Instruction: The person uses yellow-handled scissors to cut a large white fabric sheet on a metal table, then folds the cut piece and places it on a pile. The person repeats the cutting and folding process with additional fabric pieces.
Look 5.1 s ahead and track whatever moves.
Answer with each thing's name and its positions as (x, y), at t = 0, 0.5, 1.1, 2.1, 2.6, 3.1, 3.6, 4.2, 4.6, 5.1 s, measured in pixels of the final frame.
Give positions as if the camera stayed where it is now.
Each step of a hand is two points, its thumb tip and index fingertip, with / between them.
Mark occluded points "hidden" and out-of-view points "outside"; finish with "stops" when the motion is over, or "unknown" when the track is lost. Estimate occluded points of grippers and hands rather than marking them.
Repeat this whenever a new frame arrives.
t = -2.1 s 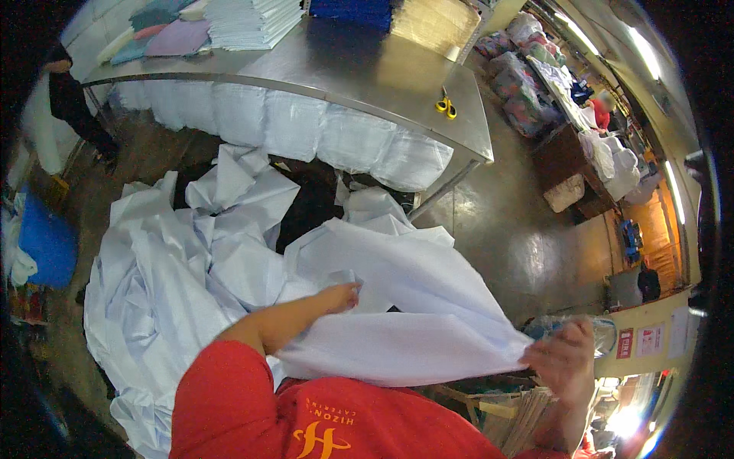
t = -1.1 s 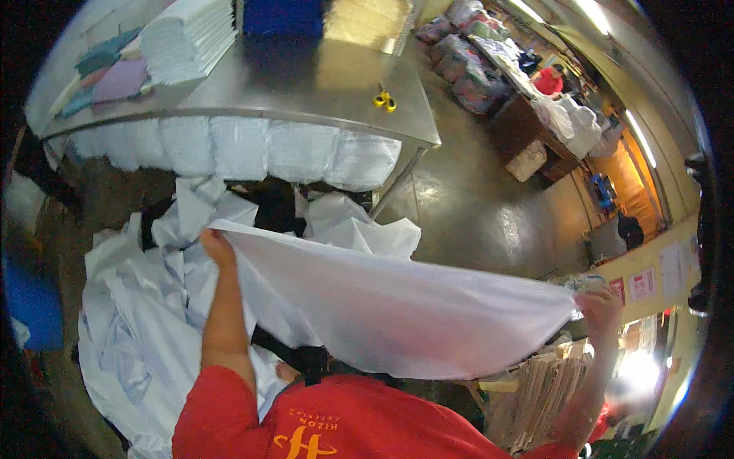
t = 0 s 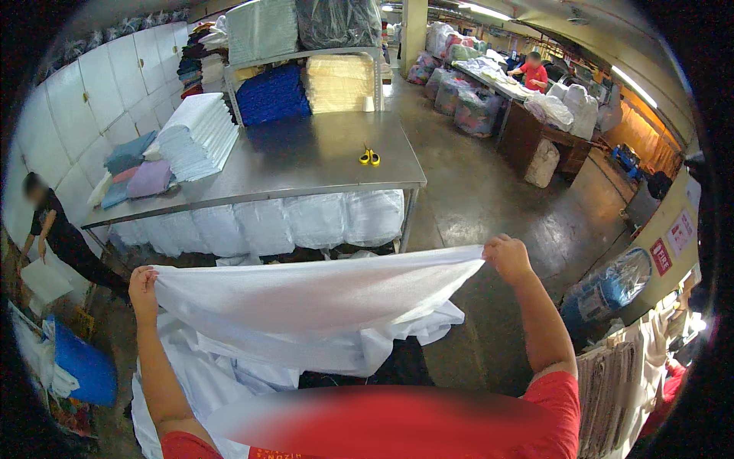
large white fabric sheet: (315, 304) (325, 299) (322, 310) (346, 317) (349, 314) (351, 354) (335, 352) (262, 419) outside outside
left hand: (151, 276)/(152, 274) (163, 273)/(163, 272) (160, 283)/(159, 280) (198, 285)/(197, 280) (214, 291)/(213, 291) (230, 259)/(228, 256) (346, 380)/(354, 376) outside unknown
right hand: (489, 257)/(487, 256) (495, 244)/(494, 241) (483, 266)/(484, 263) (529, 240)/(530, 234) (547, 244)/(548, 237) (544, 419)/(554, 407) (383, 373)/(378, 372) (305, 402)/(299, 400) (324, 398)/(321, 395) (349, 389)/(343, 387)

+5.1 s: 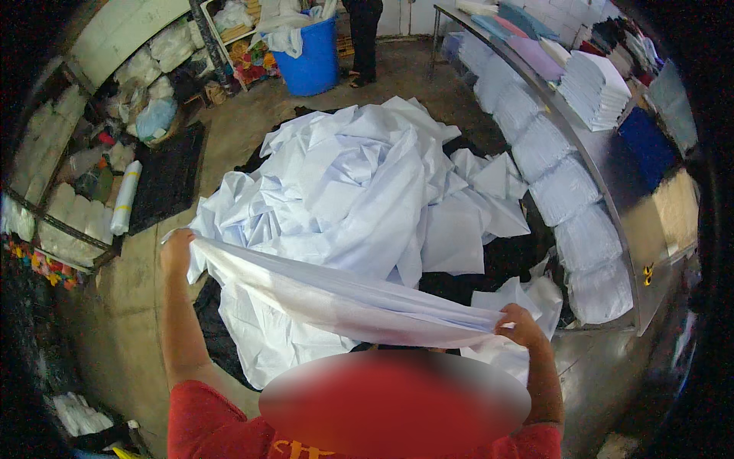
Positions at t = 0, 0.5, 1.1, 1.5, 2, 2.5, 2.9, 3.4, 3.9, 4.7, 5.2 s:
large white fabric sheet: (344, 304) (394, 294) (444, 304) (476, 337) (484, 375) (555, 387) (579, 409) (549, 384) (559, 369) (608, 364) (583, 402)
left hand: (189, 239)/(188, 237) (232, 216)/(233, 214) (289, 287)/(292, 285) (327, 323)/(333, 321) (496, 385)/(498, 385) (586, 401)/(593, 398) (513, 441)/(519, 443) (551, 340)/(552, 336) (498, 256)/(495, 253) (605, 226)/(606, 222) (538, 250)/(535, 248)
right hand: (496, 334)/(497, 328) (579, 308)/(583, 305) (609, 349)/(611, 343) (616, 376)/(617, 371) (531, 442)/(537, 425) outside outside/(567, 455) (557, 441)/(563, 427) (617, 452)/(616, 457) unknown

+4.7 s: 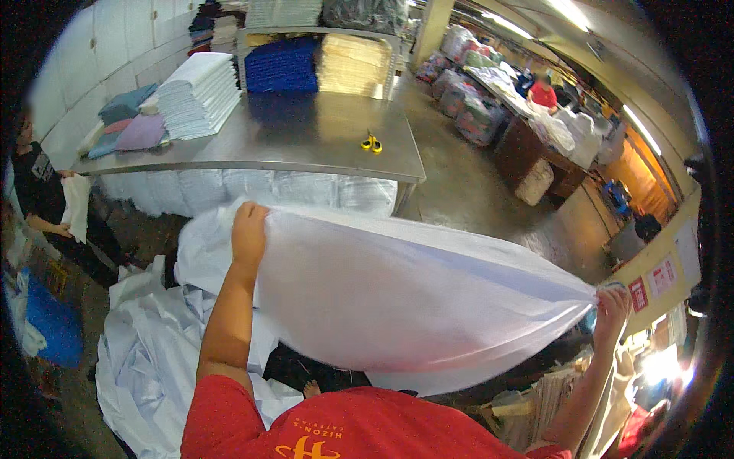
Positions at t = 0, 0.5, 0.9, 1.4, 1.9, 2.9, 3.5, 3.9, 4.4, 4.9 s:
large white fabric sheet: (407, 293) (443, 315) (429, 314) (415, 293) (408, 329) (319, 394) (249, 414) (235, 408) (213, 427) (224, 353)
left hand: (265, 214)/(263, 210) (269, 283)/(267, 284) (259, 268)/(261, 268) (234, 226)/(234, 220) (209, 308)/(211, 307) (294, 405)/(295, 395) outside outside unknown
right hand: (601, 303)/(602, 294) (594, 280)/(596, 273) (582, 272)/(584, 267) (576, 264)/(575, 260) (561, 366)/(564, 362) (365, 382)/(361, 383) (317, 403)/(312, 401) (301, 379)/(295, 377) (316, 343)/(314, 342) (394, 187)/(389, 183)

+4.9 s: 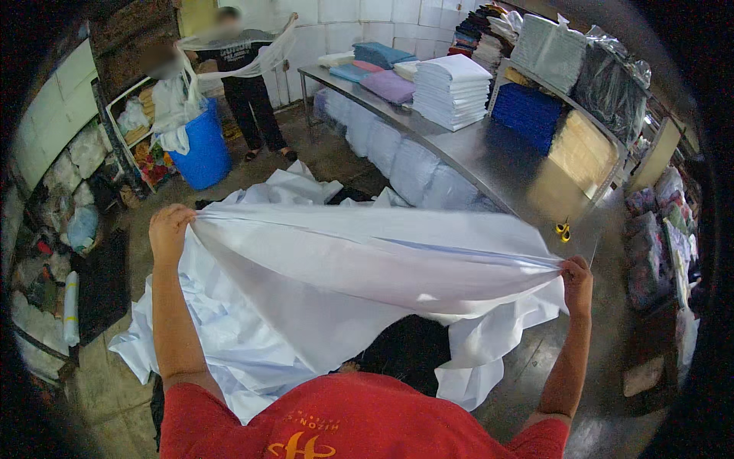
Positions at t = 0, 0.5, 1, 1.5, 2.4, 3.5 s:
large white fabric sheet: (361, 270) (376, 287) (393, 306) (391, 309) (381, 350) (463, 426)
left hand: (189, 219)/(189, 217) (225, 214)/(225, 212) (240, 247)/(241, 240) (256, 202)/(254, 200) (281, 312)/(281, 311) (465, 367)/(461, 366)
right hand: (561, 271)/(560, 265) (555, 301)/(556, 298) (581, 314)/(581, 313) (555, 295)/(554, 294) (487, 348)/(484, 344) outside

